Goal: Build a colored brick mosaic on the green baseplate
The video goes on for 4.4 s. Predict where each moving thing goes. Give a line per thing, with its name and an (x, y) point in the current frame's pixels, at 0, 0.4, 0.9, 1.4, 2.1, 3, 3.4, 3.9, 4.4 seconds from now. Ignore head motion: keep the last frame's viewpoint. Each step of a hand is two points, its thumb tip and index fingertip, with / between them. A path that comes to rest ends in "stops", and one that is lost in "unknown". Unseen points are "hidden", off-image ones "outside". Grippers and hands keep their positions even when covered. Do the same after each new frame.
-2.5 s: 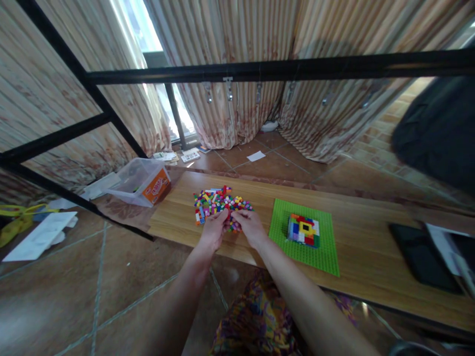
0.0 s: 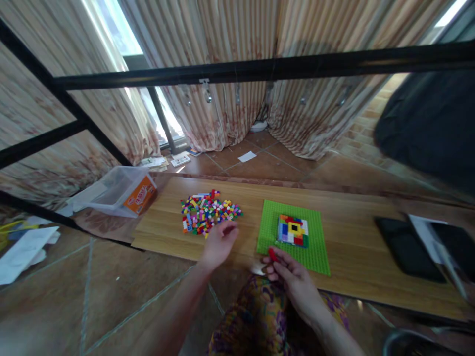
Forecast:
long red brick: (272, 254) (292, 237) (294, 234) stops
left hand: (237, 229)/(239, 226) (281, 236)/(287, 231) (287, 232)/(290, 233) (287, 232)/(290, 234) (276, 238)/(277, 222) (219, 233)/(222, 225) (189, 215)/(192, 208) (193, 198)/(199, 194) (182, 203)/(188, 200)
right hand: (272, 261)/(269, 250) (299, 241)/(296, 240) (300, 234)/(298, 232) (300, 231)/(300, 233) (319, 238)/(315, 233) (312, 244)/(310, 239) stops

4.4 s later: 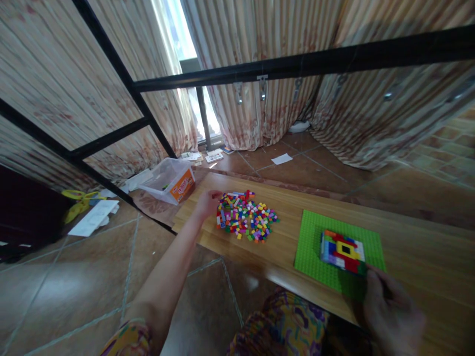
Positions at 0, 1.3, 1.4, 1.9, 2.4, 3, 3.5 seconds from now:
white brick: hidden hidden hidden (221, 205) (309, 233) (337, 238) (338, 241)
left hand: (218, 198)/(223, 196) (221, 219)/(222, 220) (220, 219)/(222, 219) (223, 209)/(223, 205) (314, 233)/(307, 229) (329, 239)/(332, 239) (334, 241)/(332, 236)
right hand: (372, 276)/(366, 270) (370, 272)/(360, 265) stops

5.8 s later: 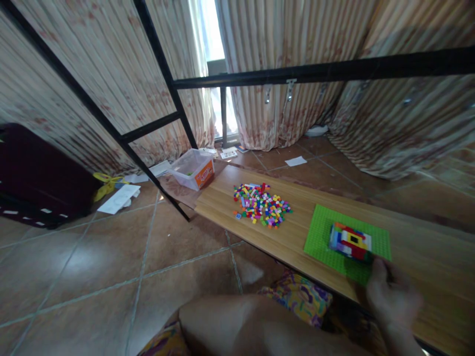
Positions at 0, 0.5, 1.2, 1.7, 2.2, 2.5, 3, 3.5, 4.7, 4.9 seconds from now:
white brick: hidden hidden hidden hidden hidden hidden hidden (253, 192) (375, 244) (369, 241)

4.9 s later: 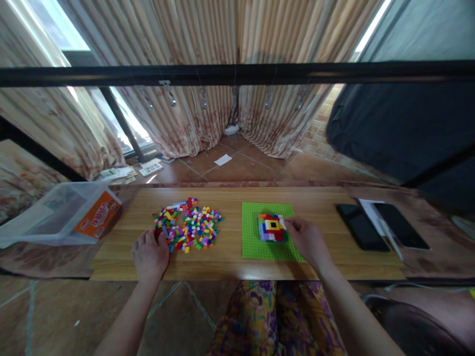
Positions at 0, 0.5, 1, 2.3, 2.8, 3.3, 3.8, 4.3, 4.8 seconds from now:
white brick: (283, 223) (279, 225) (280, 225) hidden (273, 231) stops
red brick: hidden hidden hidden hidden hidden (191, 204) (195, 204) (293, 228) (283, 224)
right hand: (286, 222)/(282, 224) (283, 223)/(280, 223) (281, 223)/(280, 224) (252, 231)/(251, 230) (199, 207)/(195, 204) (191, 209)/(184, 204) (190, 209)/(183, 205) (292, 223)/(292, 222) (281, 218)/(279, 220)

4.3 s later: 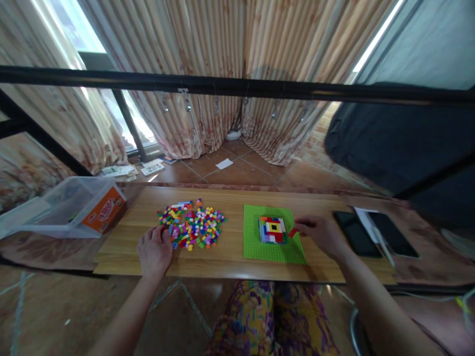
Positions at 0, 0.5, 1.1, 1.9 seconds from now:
red brick: (293, 231) (283, 227) stops
right hand: (292, 226)/(292, 225) (282, 221)/(280, 224) (281, 225)/(282, 225) (292, 223)/(292, 227)

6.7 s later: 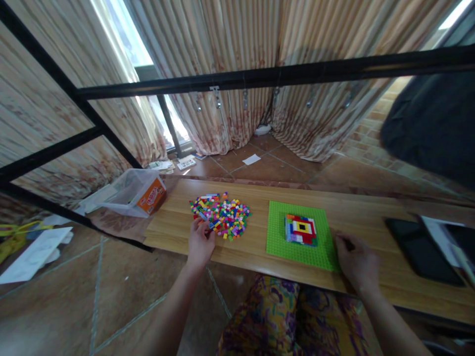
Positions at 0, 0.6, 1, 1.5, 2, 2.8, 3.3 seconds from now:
small red brick: hidden hidden hidden (232, 221) (251, 239) (258, 261) (304, 246)
small green brick: hidden hidden hidden hidden (251, 245) (255, 266) (238, 218)
left hand: (212, 232)/(212, 225) (210, 231)/(210, 229) (225, 224)/(231, 218) (235, 222)/(234, 223) (255, 236)/(254, 238) (260, 260)/(257, 263) (240, 222)/(242, 220)
right hand: (338, 238)/(336, 238) (338, 240)/(337, 239) (338, 240)/(337, 239) (333, 237)/(332, 236) (255, 243)/(250, 233) (259, 265)/(255, 265) (306, 252)/(302, 247)

